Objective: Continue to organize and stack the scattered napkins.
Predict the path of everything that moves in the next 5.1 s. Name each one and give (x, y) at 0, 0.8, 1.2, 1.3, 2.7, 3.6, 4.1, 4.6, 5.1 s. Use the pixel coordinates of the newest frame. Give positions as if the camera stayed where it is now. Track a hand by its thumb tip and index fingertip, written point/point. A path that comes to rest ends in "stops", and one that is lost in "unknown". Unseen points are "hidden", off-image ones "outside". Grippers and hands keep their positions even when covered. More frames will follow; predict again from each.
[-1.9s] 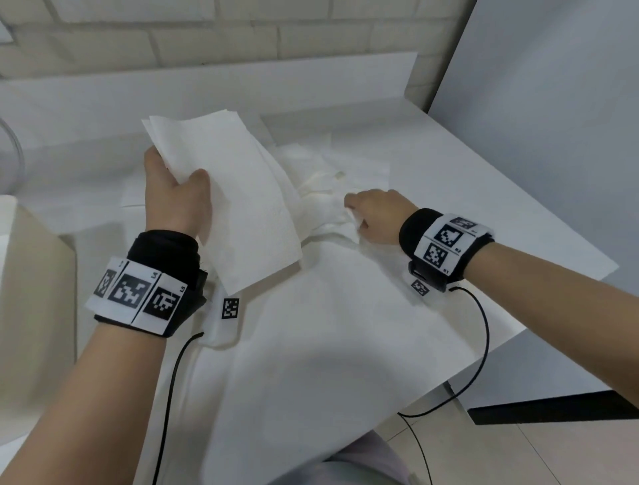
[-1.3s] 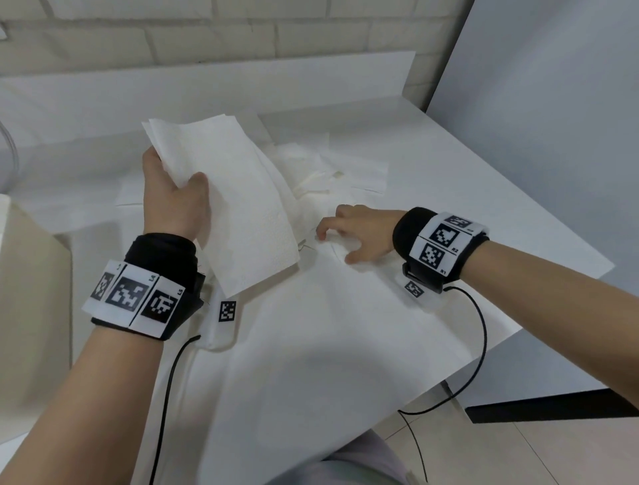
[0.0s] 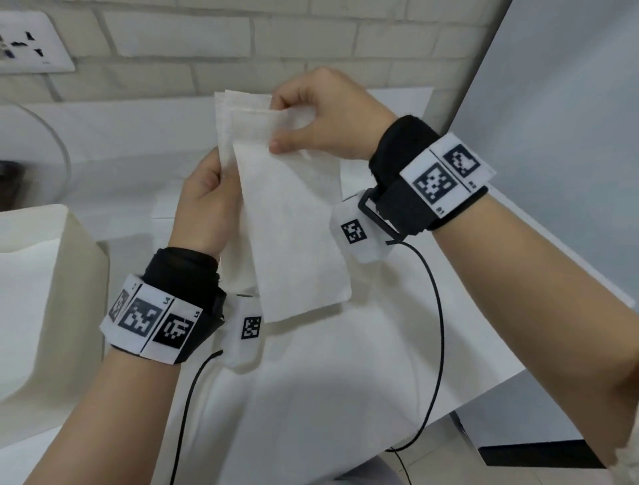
stack of white napkins: (285, 205) (209, 223) (194, 226) (195, 224) (201, 248) (217, 258) (195, 225) (189, 231) (199, 210)
left hand: (247, 154)/(262, 154) (184, 214)/(163, 188) (184, 232)/(148, 203) (190, 239)/(144, 204) (177, 251)/(128, 203) (202, 243)/(142, 254) (185, 261)/(148, 218) (183, 263)/(168, 229) (185, 252)/(163, 217)
right hand: (266, 145)/(279, 133) (222, 195)/(226, 186) (213, 232)/(220, 196) (222, 227)/(223, 202) (259, 213)/(234, 207) (243, 241)/(224, 218) (223, 248)/(223, 204) (227, 205)/(200, 144) (229, 227)/(237, 209)

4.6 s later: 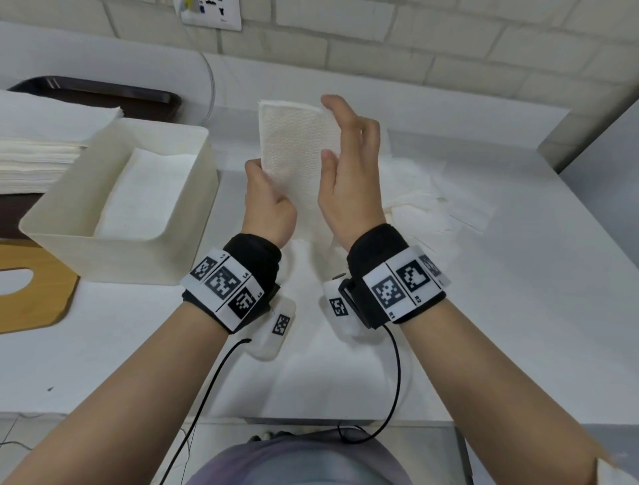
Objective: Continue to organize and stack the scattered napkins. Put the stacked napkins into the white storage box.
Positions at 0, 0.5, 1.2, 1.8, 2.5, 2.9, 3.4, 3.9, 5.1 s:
stack of white napkins: (297, 165) (309, 152) (295, 165) (211, 153) (156, 195) (144, 189) (162, 179) stops
left hand: (278, 197)/(277, 165) (284, 186)/(279, 151) (273, 166)/(268, 144) (195, 171)/(189, 127) (136, 238)/(129, 206) (171, 225)/(166, 218) (170, 184)/(167, 212) (318, 209)/(312, 205) (346, 140)/(350, 130)
right hand: (332, 153)/(330, 95) (324, 177)/(336, 163) (313, 154)/(332, 113) (235, 78)/(208, 55) (183, 164)/(185, 166) (170, 204)/(137, 172) (177, 151)/(172, 135) (362, 246)/(345, 222) (411, 130)/(412, 127)

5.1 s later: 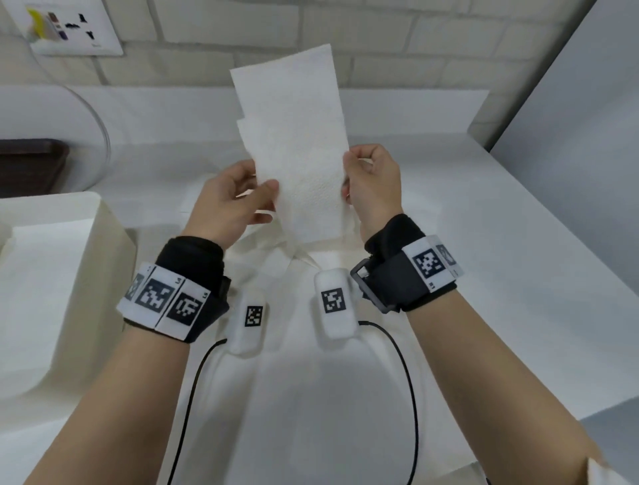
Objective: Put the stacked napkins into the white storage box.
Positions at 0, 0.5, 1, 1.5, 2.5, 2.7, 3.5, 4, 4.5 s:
stack of white napkins: (298, 150) (309, 123) (318, 130) (317, 135) (259, 198) (249, 202) (236, 203) (234, 193) (312, 159)
few loose white napkins: hidden hidden hidden hidden hidden (329, 213) (316, 231) (354, 159) (326, 154)
left hand: (274, 181)/(276, 169) (273, 132)/(271, 149) (256, 123)/(247, 151) (274, 137)/(298, 143) (243, 187)/(213, 129) (227, 187)/(227, 159) (215, 197)/(217, 161) (205, 200)/(213, 157) (266, 133)/(291, 153)
right hand: (345, 155)/(344, 155) (358, 130)/(364, 107) (342, 145)/(339, 136) (350, 139)/(371, 124) (339, 253)/(332, 207) (336, 258)/(321, 224) (327, 245)/(325, 240) (375, 91)/(370, 109) (348, 57)/(334, 77)

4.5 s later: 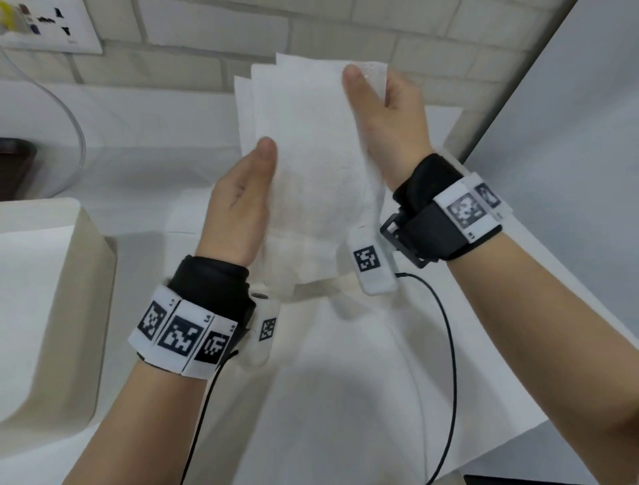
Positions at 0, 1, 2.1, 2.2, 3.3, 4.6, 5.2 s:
stack of white napkins: (312, 170) (261, 217) (204, 256) (203, 254) (200, 232) (215, 283) (189, 219)
left hand: (268, 143)/(294, 164) (263, 224)/(220, 188) (190, 275)/(133, 228) (191, 277)/(149, 228) (181, 260)/(140, 210) (204, 283)/(180, 261) (172, 252)/(140, 212)
right hand: (347, 73)/(334, 91) (280, 224)/(297, 188) (234, 262)/(247, 235) (228, 265)/(236, 241) (231, 247)/(246, 221) (268, 280)/(236, 265) (225, 234)/(232, 214)

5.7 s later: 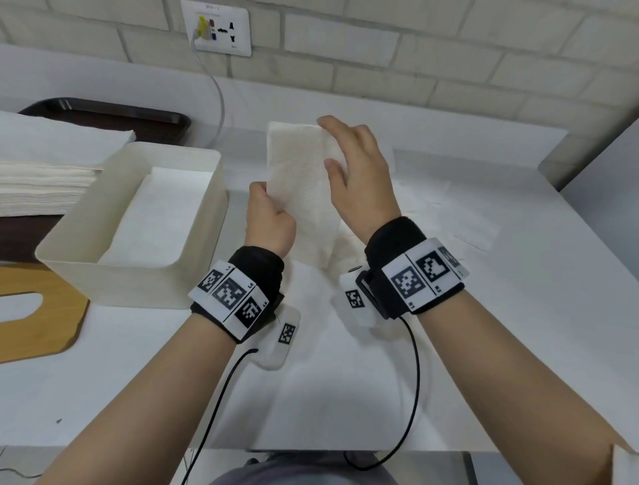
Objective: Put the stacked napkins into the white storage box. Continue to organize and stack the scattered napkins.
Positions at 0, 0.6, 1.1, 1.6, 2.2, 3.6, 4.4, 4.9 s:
stack of white napkins: (303, 185) (277, 165) (155, 178) (159, 216) (177, 204) stops
stack of white napkins: hidden hidden hidden hidden hidden (373, 175) (379, 168) (329, 135)
left hand: (276, 213)/(275, 188) (256, 193)/(238, 134) (133, 199)/(125, 163) (148, 257)/(140, 226) (175, 223)/(178, 224) (367, 130)/(361, 139) (343, 139)/(350, 141) (302, 101)/(311, 112)
right hand: (334, 155)/(320, 111) (293, 173)/(294, 152) (202, 125)/(171, 116) (179, 173)/(168, 171) (225, 167)/(217, 162) (396, 151)/(407, 152) (413, 158)/(430, 138) (444, 132)/(452, 111)

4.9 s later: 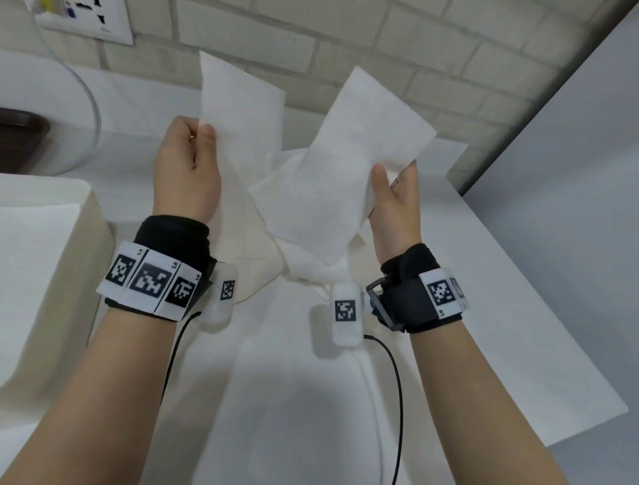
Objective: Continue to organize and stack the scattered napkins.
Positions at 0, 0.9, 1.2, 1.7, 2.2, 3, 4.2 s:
stack of white napkins: (242, 165) (233, 180) (210, 172) (221, 189) (224, 217) (269, 202) (201, 205)
single white napkin: hidden (306, 236) (306, 236) (311, 227) (301, 202) (280, 198) hidden
left hand: (202, 121)/(215, 139) (206, 164)/(205, 151) (176, 160)/(182, 144) (187, 189)/(193, 151) (177, 208)/(168, 144) (223, 153)/(246, 176) (180, 204)/(199, 163)
right hand: (371, 164)/(377, 141) (301, 254)/(316, 231) (300, 274)/(329, 235) (308, 238)/(321, 232) (327, 200)/(319, 184) (304, 186)/(303, 199) (329, 205)/(332, 194)

